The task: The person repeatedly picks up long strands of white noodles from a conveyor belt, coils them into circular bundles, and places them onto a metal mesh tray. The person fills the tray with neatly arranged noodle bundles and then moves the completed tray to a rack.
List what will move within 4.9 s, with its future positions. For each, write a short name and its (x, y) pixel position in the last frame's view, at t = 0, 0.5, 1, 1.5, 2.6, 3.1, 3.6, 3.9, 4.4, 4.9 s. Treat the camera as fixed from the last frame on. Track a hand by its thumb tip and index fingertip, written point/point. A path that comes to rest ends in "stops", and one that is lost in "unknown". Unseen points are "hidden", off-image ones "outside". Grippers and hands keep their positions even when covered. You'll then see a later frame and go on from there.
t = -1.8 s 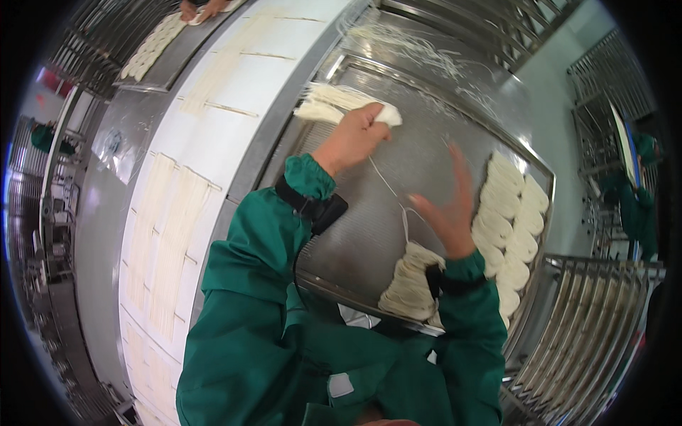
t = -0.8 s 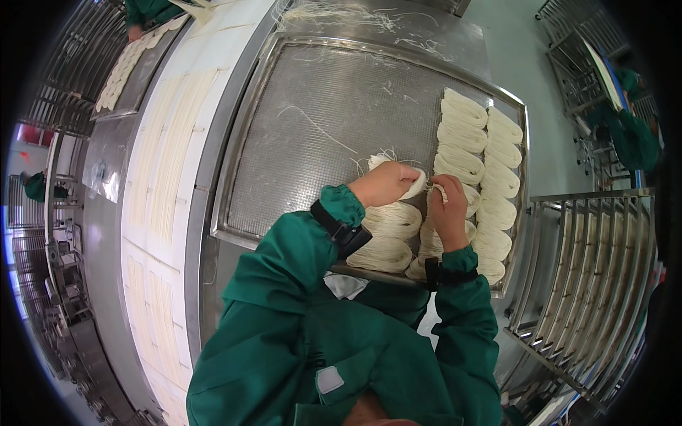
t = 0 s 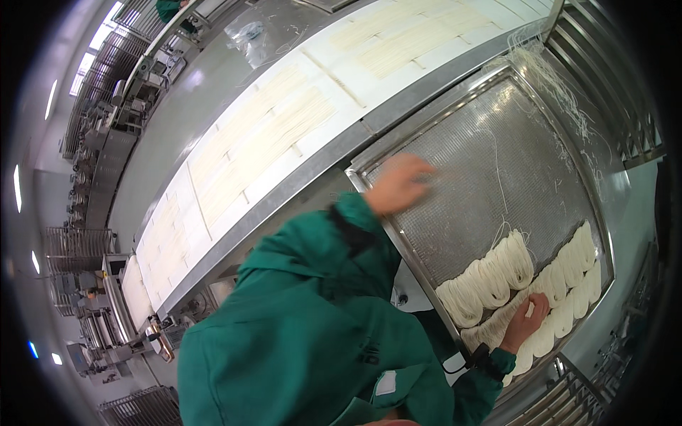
white noodle bundle: hidden (324, 99) (516, 153) (520, 206) (537, 240) stops
white noodle bundle: hidden hidden hidden hidden (351, 91) (391, 57) (586, 145) (562, 179) (572, 225) (552, 222)
left hand: (417, 190)/(428, 172) (304, 121)/(296, 118) (528, 178)/(532, 175) (516, 175)/(515, 176) (468, 158)/(474, 137) (366, 77)/(354, 74) (563, 145)/(566, 146) (547, 147)/(547, 149) (566, 220)/(566, 220) (549, 197)/(555, 195)
right hand: (528, 301)/(532, 297) (516, 292)/(519, 288) (496, 199)/(552, 170) (539, 251)/(543, 237) (547, 276)/(550, 274) (550, 271)/(554, 268) (535, 157)/(576, 144) (556, 220)/(559, 207) (567, 248)/(573, 235) (558, 242)/(560, 240)

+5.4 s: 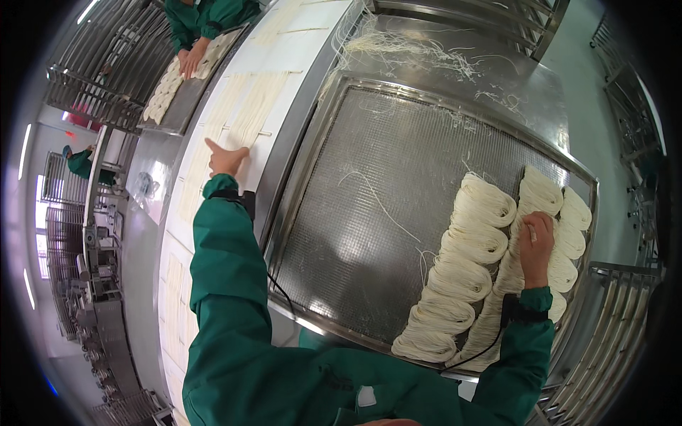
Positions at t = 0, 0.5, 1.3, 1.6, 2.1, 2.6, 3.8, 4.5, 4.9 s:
white noodle bundle: (254, 115) (325, 82) (482, 155) (513, 172) (492, 168) stops
white noodle bundle: hidden hidden hidden hidden hidden (213, 252) (336, 295) (365, 315) (363, 317)
left hand: (249, 150)/(218, 137) (324, 88)/(328, 96) (456, 130)/(456, 127) (509, 163)/(510, 164) (461, 149)/(464, 143) (227, 288)/(199, 266) (301, 277)/(303, 276) (360, 293)/(367, 286) (279, 264)/(266, 242)
right hand: (527, 227)/(528, 223) (479, 172)/(483, 150) (509, 174)/(506, 158) (526, 179)/(525, 168) (523, 179)/(525, 173) (495, 245)/(494, 239) (396, 313)/(390, 298) (392, 326)/(390, 322) (403, 324)/(399, 321)

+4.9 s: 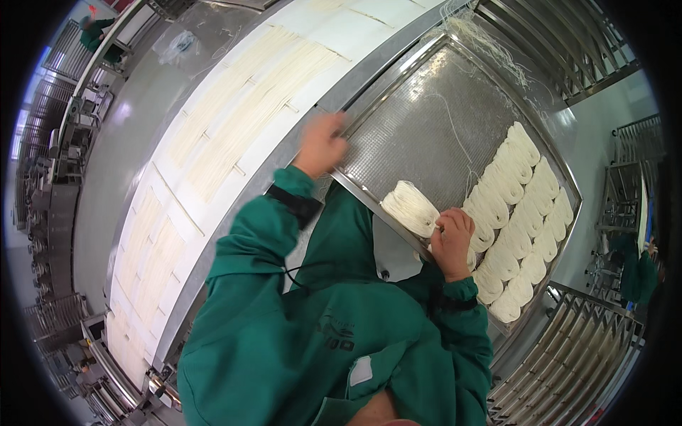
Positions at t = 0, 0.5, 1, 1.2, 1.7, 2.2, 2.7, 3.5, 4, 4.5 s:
white noodle bundle: (293, 83) (330, 54) (442, 134) (415, 148) (439, 171) (435, 184) stops
white noodle bundle: hidden hidden hidden hidden hidden (256, 111) (342, 31) (460, 107) (466, 148) (457, 160)
left hand: (342, 140)/(341, 114) (327, 83)/(318, 81) (447, 129)/(454, 129) (402, 119)/(403, 119) (447, 192)/(447, 188) (421, 162)/(429, 152) (325, 56)/(308, 50) (447, 88)/(449, 91) (454, 161)/(458, 158) (441, 139)/(448, 135)
right hand: (440, 229)/(440, 223) (445, 220)/(445, 215) (429, 166)/(447, 139) (439, 195)/(441, 174) (456, 201)/(464, 186) (450, 206)/(452, 201) (480, 211)/(483, 205) (454, 157)/(460, 137) (475, 180)/(477, 167) (467, 182)/(469, 178)

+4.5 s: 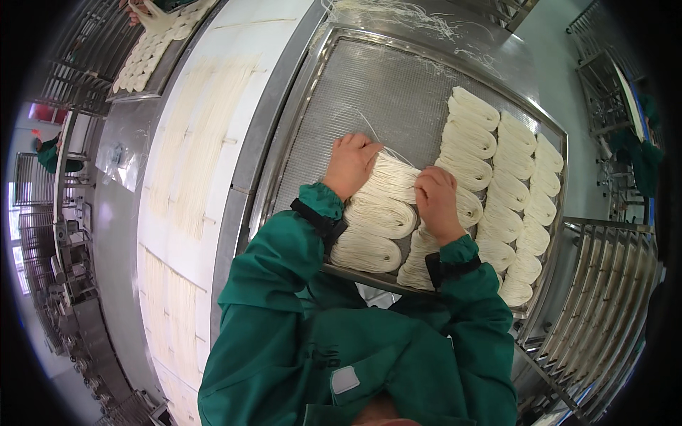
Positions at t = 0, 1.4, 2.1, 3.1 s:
white noodle bundle: (211, 144) (379, 95) (418, 143) (408, 147)
white noodle bundle: hidden hidden (230, 110) (293, 0)
left hand: (372, 155)/(378, 145) (350, 78)/(351, 78) (414, 141)/(420, 136) (289, 27)/(277, 33)
right hand: (419, 188)/(420, 184) (409, 137)/(410, 116) (436, 156)/(436, 145) (466, 165)/(466, 153)

